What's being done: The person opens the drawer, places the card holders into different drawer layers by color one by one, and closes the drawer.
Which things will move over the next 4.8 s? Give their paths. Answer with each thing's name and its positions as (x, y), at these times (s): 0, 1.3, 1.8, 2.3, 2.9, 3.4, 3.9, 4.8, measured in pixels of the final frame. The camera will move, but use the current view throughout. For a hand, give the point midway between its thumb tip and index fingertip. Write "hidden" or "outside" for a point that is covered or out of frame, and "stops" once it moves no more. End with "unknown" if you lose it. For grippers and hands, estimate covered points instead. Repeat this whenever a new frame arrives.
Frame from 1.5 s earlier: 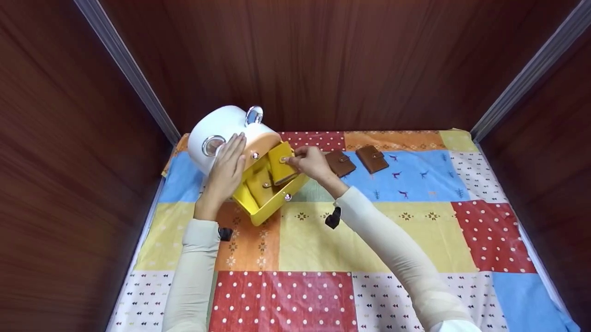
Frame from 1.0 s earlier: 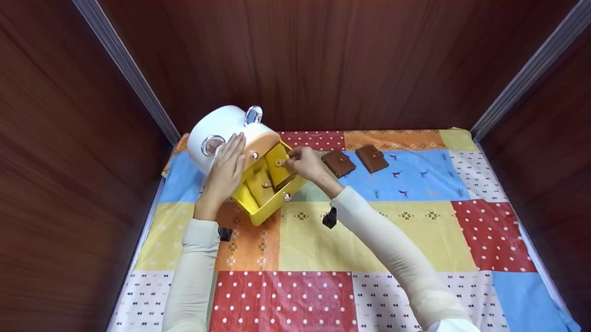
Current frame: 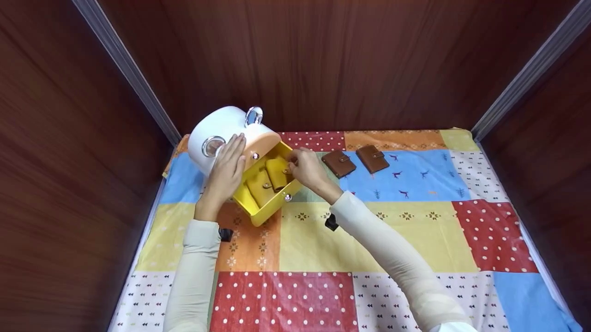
yellow drawer: (271, 186) (271, 186) (271, 186) (271, 186) (270, 185) (268, 183) (264, 179) (258, 173)
right hand: (293, 158) (299, 196) (291, 203) (289, 200) (290, 199) (287, 192) (277, 185) (265, 174)

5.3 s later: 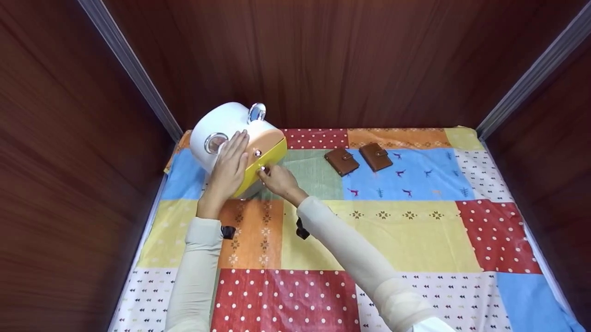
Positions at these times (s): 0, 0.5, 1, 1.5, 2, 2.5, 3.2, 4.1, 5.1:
pale green drawer: (253, 191) (253, 191) (257, 187) (258, 186) (258, 186) (262, 183) (266, 186) (273, 189) (276, 192)
right hand: (265, 168) (269, 177) (272, 178) (271, 180) (271, 182) (274, 185) (281, 192) (293, 203) (296, 208)

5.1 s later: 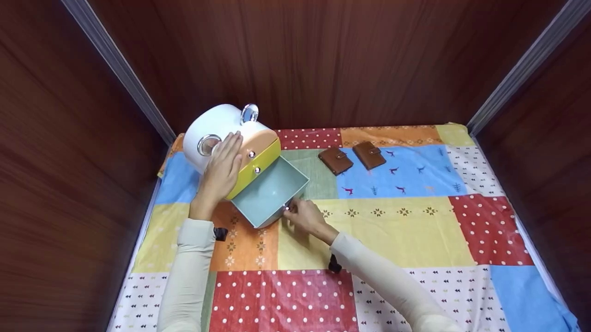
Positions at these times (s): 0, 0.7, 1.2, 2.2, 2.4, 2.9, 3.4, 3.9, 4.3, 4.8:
right hand: (291, 208) (300, 196) (332, 164) (347, 157) (346, 158) (348, 160) (351, 159) (350, 160) (347, 162) (346, 164)

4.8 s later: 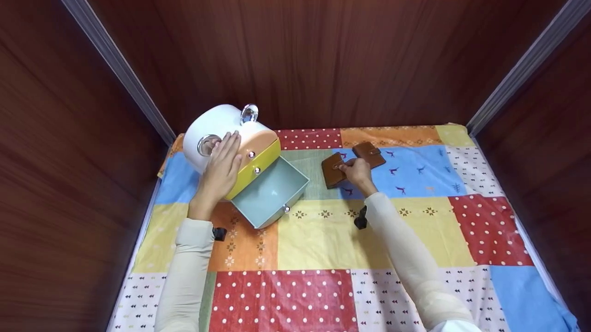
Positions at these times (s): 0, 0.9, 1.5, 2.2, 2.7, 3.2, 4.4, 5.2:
brown card holder: (334, 171) (328, 165) (322, 165) (304, 170) (289, 174) (281, 180) (272, 192) (275, 193)
right hand: (345, 164) (341, 159) (335, 157) (316, 163) (301, 170) (294, 174) (284, 184) (305, 166)

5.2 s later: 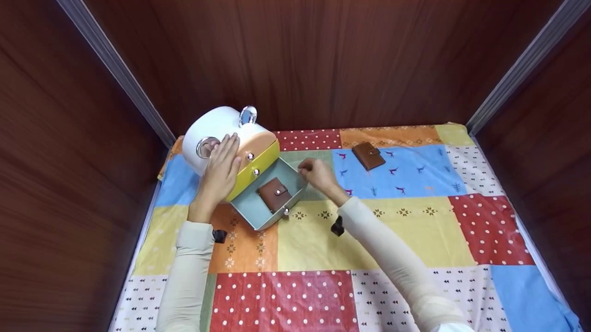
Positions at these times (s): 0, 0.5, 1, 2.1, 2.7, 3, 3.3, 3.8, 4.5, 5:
brown card holder: (368, 156) (368, 156) (368, 156) (368, 156) (371, 161) (372, 161) (373, 162) (372, 167) stops
right hand: (305, 167) (348, 153) (375, 152) (380, 158) (381, 163) (384, 163) (391, 161) (389, 160) (383, 166) (382, 163)

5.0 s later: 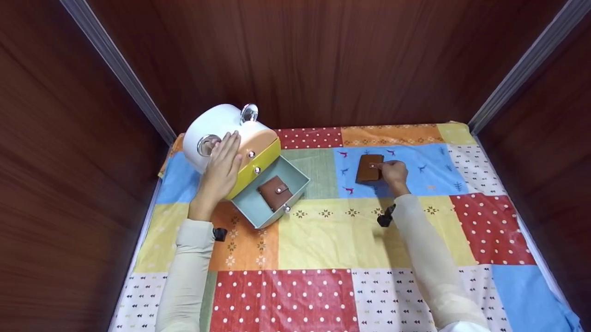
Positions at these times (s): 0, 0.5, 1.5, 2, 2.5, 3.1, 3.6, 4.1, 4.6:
brown card holder: (369, 168) (361, 164) (346, 157) (336, 157) (324, 159) (311, 162) (305, 166) (294, 173) (285, 182)
right hand: (384, 162) (378, 158) (361, 149) (352, 148) (340, 148) (327, 151) (319, 155) (306, 162) (296, 170)

